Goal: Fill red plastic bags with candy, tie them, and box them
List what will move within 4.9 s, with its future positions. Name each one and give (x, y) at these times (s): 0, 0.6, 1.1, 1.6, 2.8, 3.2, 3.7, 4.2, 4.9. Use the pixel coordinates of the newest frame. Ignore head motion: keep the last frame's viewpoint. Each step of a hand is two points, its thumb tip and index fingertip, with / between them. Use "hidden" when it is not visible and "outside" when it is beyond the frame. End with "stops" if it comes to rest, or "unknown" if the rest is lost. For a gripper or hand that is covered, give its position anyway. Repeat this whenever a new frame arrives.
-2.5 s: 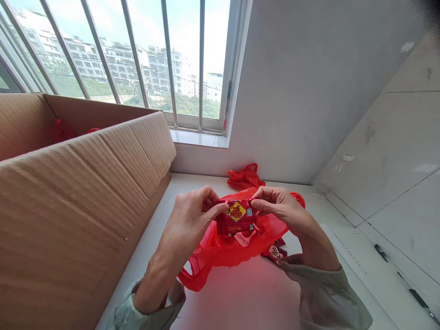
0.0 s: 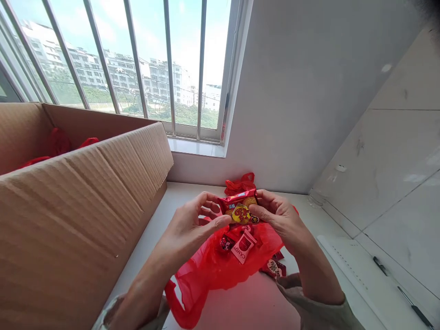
red and yellow biscuit packet: (241, 209) (246, 231) (246, 227) (239, 247) (244, 221) (249, 218) (247, 215) stops
left hand: (233, 211)/(227, 206) (239, 247)/(234, 238) (240, 233)/(236, 226) (244, 244)/(238, 243) (239, 208)/(226, 218) (237, 206)/(233, 214) (235, 204)/(224, 212) (242, 210)/(234, 214) (246, 233)/(252, 220)
right hand: (249, 205)/(243, 198) (253, 202)/(259, 224) (245, 205)/(260, 227) (235, 216)/(244, 228) (245, 221)/(239, 206) (250, 215)/(247, 200) (259, 193)/(252, 198) (261, 190)/(258, 204) (263, 192)/(259, 202)

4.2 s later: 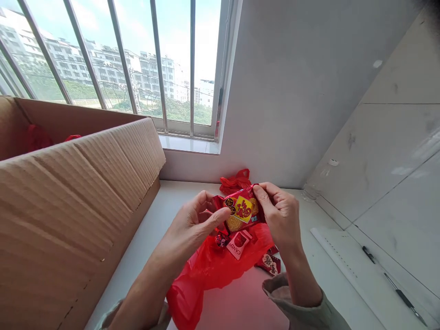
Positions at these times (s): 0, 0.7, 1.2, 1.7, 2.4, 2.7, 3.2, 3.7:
left hand: (234, 208)/(227, 212) (238, 232)/(245, 217) (229, 233)/(238, 220) (222, 238)/(233, 229) (225, 228)/(225, 228) (226, 215)/(221, 227) (218, 207)/(213, 222) (231, 217)/(224, 221)

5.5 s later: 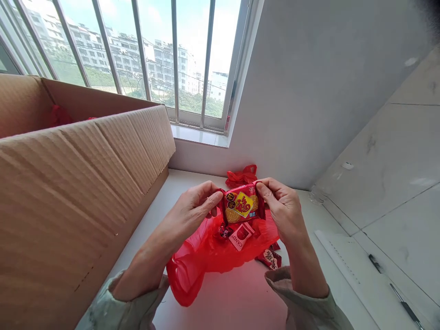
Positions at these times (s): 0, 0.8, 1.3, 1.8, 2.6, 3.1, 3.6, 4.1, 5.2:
red and yellow biscuit packet: (241, 204) (242, 201) (243, 199) (238, 194) (235, 190) (238, 227) hidden hidden hidden
open red plastic bag of candy: (221, 245) (221, 245) (221, 245) (221, 245) (221, 245) (221, 245) (224, 233) (217, 237) (225, 237)
left hand: (227, 193)/(220, 207) (232, 195)/(224, 205) (232, 206)/(235, 203) (228, 197)/(223, 202) (221, 195)/(217, 202) (187, 246)/(199, 232) (194, 227)/(208, 224) (199, 231)/(206, 233) (222, 214)/(222, 221)

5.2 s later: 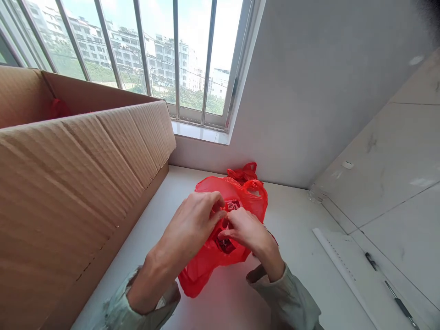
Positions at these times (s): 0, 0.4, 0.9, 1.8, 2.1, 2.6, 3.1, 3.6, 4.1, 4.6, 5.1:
small black and red candy: hidden hidden (231, 196) (234, 202) (234, 202) (235, 196) (232, 196) (227, 204) (226, 204) (230, 206) (231, 200)
left hand: (221, 208)/(221, 215) (216, 213)/(216, 221) (225, 205)/(223, 202) (232, 204)/(233, 207) (232, 199)/(232, 204) (232, 194)/(233, 197) (235, 202)/(219, 216) (222, 209)/(218, 218) (213, 211)/(217, 214) (213, 217)/(209, 220) (226, 208)/(224, 211)
right hand: (224, 234)/(225, 235) (227, 239)/(220, 235) (234, 201)/(227, 191) (236, 193)/(240, 197) (239, 191)/(242, 193) (243, 188)/(247, 191) (241, 185)/(242, 190) (229, 195)/(232, 200) (227, 197)/(228, 198) (224, 212)/(227, 210) (227, 201)/(231, 200)

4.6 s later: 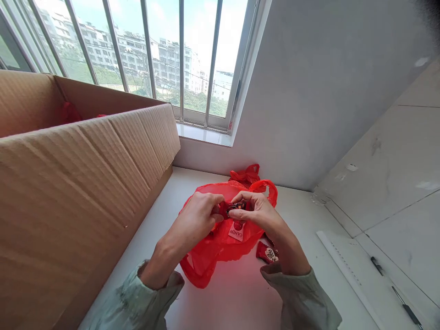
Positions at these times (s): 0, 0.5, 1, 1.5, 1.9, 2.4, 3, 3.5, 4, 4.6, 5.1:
small black and red candy: (234, 207) (236, 202) (238, 209) (237, 202) (239, 205) (239, 198) (238, 206) (240, 203) (230, 203) (231, 209) (231, 211)
left hand: (217, 218)/(214, 221) (231, 210)/(229, 212) (230, 211)/(230, 218) (228, 198)/(228, 204) (229, 200)/(229, 204) (236, 187)/(232, 192) (231, 192)/(230, 201) (234, 189)/(230, 200) (228, 188)/(227, 199) (242, 197)/(235, 199) (240, 199)/(233, 204)
right hand: (229, 214)/(232, 211) (232, 203)/(235, 202) (235, 210)/(239, 209) (237, 221)/(235, 197) (239, 225)/(232, 196) (235, 215)/(233, 190) (231, 228)/(226, 207) (235, 224)/(231, 203) (234, 202)/(229, 205) (234, 207)/(229, 206) (230, 208)/(235, 215)

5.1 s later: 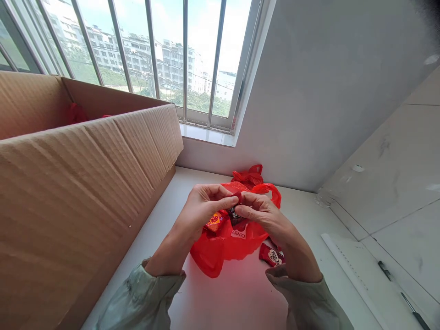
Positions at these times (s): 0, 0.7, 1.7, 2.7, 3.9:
small black and red candy: (234, 212) (243, 195) (244, 207) (242, 206) (230, 245)
left hand: (244, 199)/(236, 204) (248, 200)/(236, 193) (242, 211)/(240, 213) (249, 205)/(239, 213) unknown
right hand: (234, 208)/(238, 216) (245, 191)/(238, 187) (245, 191)/(250, 198) (246, 191)/(250, 199) (244, 231)/(237, 226)

